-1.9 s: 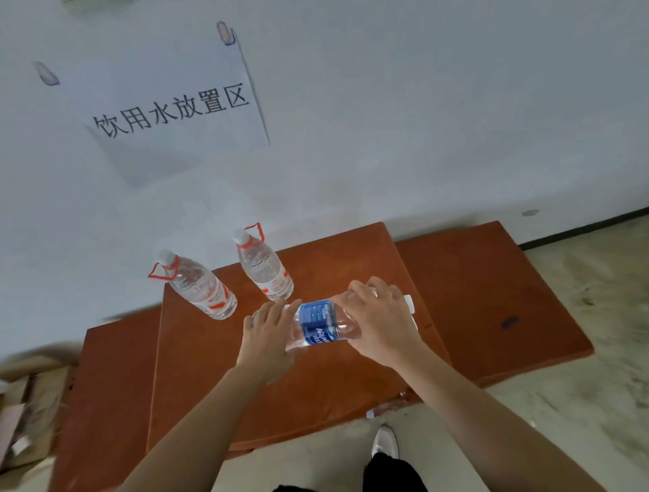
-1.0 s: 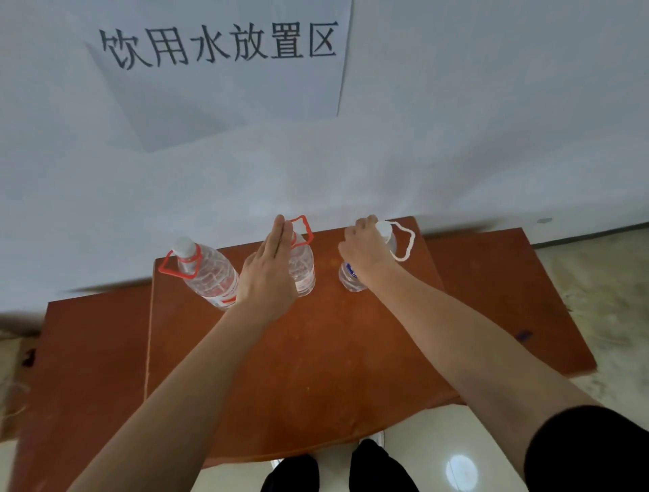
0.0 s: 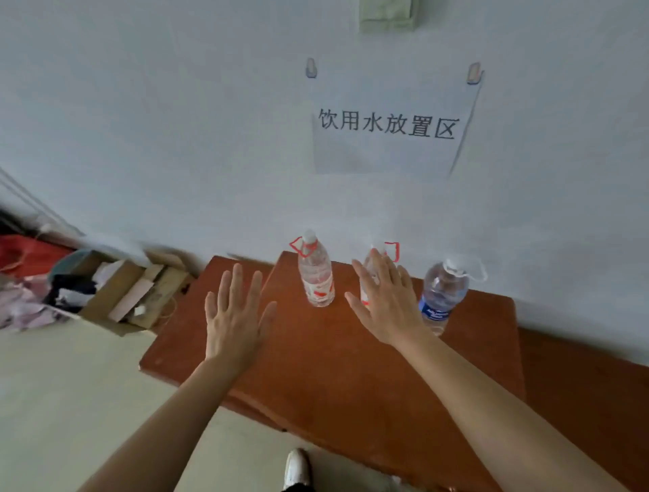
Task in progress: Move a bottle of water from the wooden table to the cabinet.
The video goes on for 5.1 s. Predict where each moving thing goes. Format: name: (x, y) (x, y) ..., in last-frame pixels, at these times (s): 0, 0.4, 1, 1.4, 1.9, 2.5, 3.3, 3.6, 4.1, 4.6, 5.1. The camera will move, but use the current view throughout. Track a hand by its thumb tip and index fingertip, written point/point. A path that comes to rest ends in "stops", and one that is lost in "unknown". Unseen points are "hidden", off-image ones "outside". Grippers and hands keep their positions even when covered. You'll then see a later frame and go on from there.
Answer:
left hand: (271, 302)/(256, 274) (38, 440)/(13, 411) unknown
right hand: (349, 290)/(357, 258) (131, 371)/(137, 318) outside unknown

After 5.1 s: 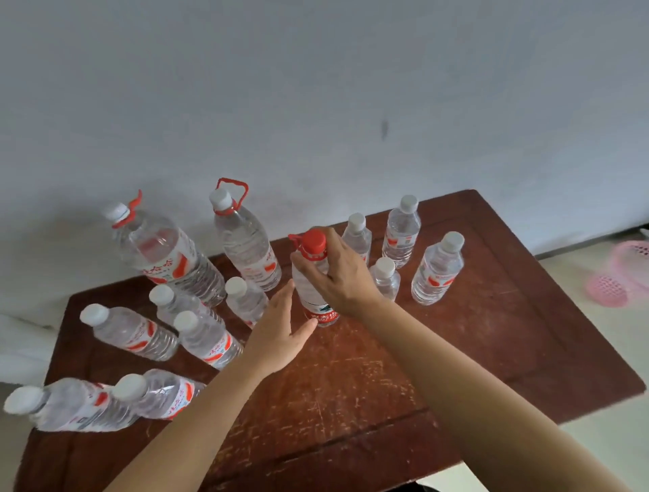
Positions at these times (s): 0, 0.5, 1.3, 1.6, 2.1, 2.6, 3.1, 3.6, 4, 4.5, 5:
large water bottle with red cap: (314, 281) (346, 339) (373, 379) (365, 386) (360, 394) outside hidden hidden hidden hidden hidden
left hand: (319, 315)/(295, 275) (340, 389)/(333, 327) (349, 427)/(332, 369) (351, 427)/(337, 371) (364, 441)/(333, 385) outside unknown
right hand: (295, 256)/(308, 243) (363, 298)/(375, 300) (431, 351)/(448, 348) (389, 393)/(382, 345) (397, 397)/(371, 361) outside/(257, 488) unknown

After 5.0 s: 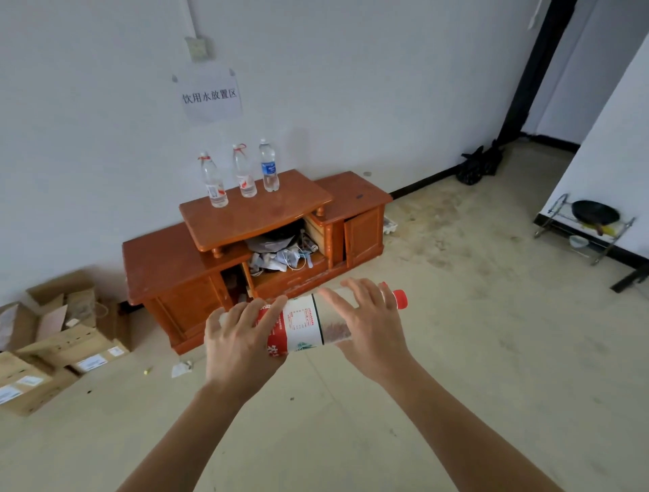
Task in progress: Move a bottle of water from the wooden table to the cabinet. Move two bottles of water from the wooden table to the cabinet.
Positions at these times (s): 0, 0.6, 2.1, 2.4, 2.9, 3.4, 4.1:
large water bottle with red cap: (309, 321) (253, 169) (216, 164) (206, 172) (192, 169) (191, 155) hidden
left hand: (284, 362)/(277, 304) (243, 207)/(232, 173) (208, 186)/(205, 190) (205, 193)/(205, 197) (190, 185)/(195, 192) (151, 147)/(147, 154) outside
right hand: (341, 343)/(326, 287) (273, 196)/(260, 161) (221, 158)/(223, 159) (203, 166)/(206, 166) (186, 165)/(190, 167) (180, 133)/(181, 134) outside

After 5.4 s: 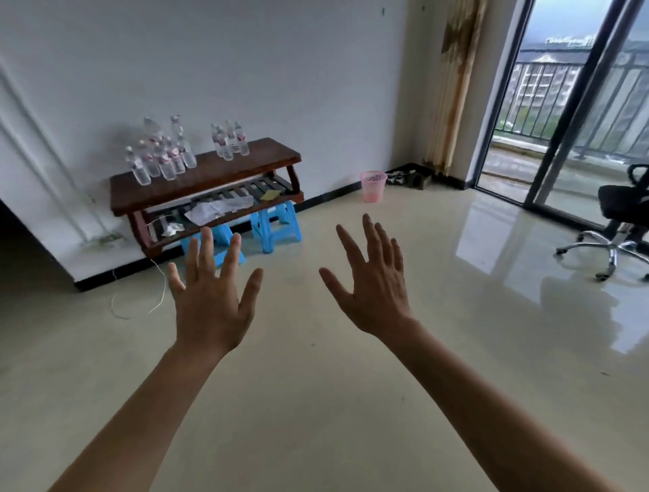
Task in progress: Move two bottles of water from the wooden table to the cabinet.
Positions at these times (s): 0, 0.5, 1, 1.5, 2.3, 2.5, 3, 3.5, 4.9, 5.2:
small water bottle with white cap: (164, 162) (164, 162) (164, 162) (164, 162) (164, 162) (164, 162) (164, 162) (164, 161) (109, 189) (57, 231)
small water bottle with white cap: (175, 156) (175, 156) (175, 156) (175, 156) (175, 156) (175, 156) (175, 156) (177, 156) (128, 163) (68, 200)
left hand: (255, 269)/(232, 237) (235, 179)/(220, 165) (226, 144)/(212, 139) (195, 147)/(184, 144) (177, 133)/(162, 127) (174, 139)/(155, 133) (171, 158)/(150, 152) (170, 159)/(154, 155) (117, 190)/(100, 177) (66, 231)/(38, 219)
right hand: (326, 268)/(342, 225) (283, 182)/(294, 158) (262, 142)/(267, 125) (221, 136)/(225, 124) (196, 133)/(199, 117) (186, 135)/(189, 121) (172, 153)/(178, 145) (171, 159)/(179, 155) (136, 171)/(121, 155) (82, 208)/(55, 191)

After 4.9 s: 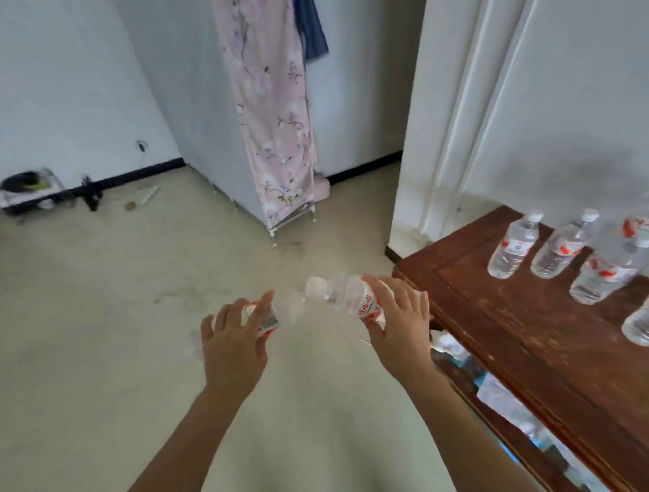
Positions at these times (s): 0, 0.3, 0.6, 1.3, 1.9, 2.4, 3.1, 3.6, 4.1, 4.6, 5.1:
small water bottle with white cap: (256, 319) (12, 362) outside outside outside outside outside outside outside outside outside
small water bottle with white cap: (363, 298) (145, 310) (28, 320) outside outside outside outside outside outside outside outside
left hand: (262, 331)/(264, 293) (19, 373)/(2, 334) outside outside outside outside outside outside outside outside outside
right hand: (364, 317)/(368, 276) (155, 326)/(123, 290) (37, 329)/outside outside outside outside outside outside outside outside outside

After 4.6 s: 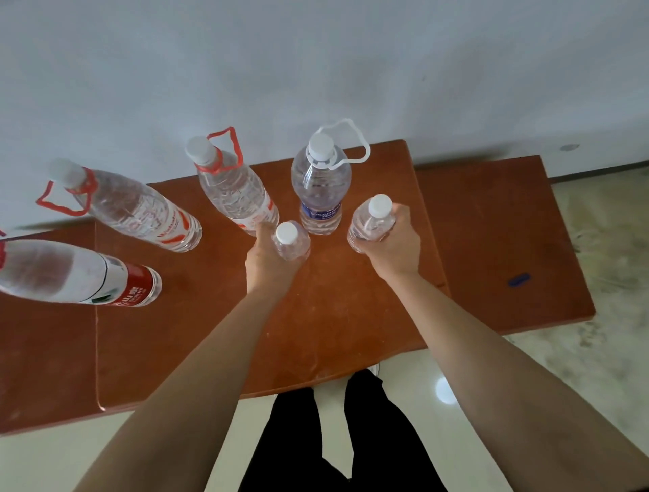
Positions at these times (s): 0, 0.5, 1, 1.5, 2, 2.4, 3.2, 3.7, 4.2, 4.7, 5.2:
left hand: (308, 248)/(278, 229) (301, 264)/(260, 232) outside unknown
right hand: (351, 235)/(383, 211) (359, 241)/(405, 209) (147, 262)/(122, 163) unknown

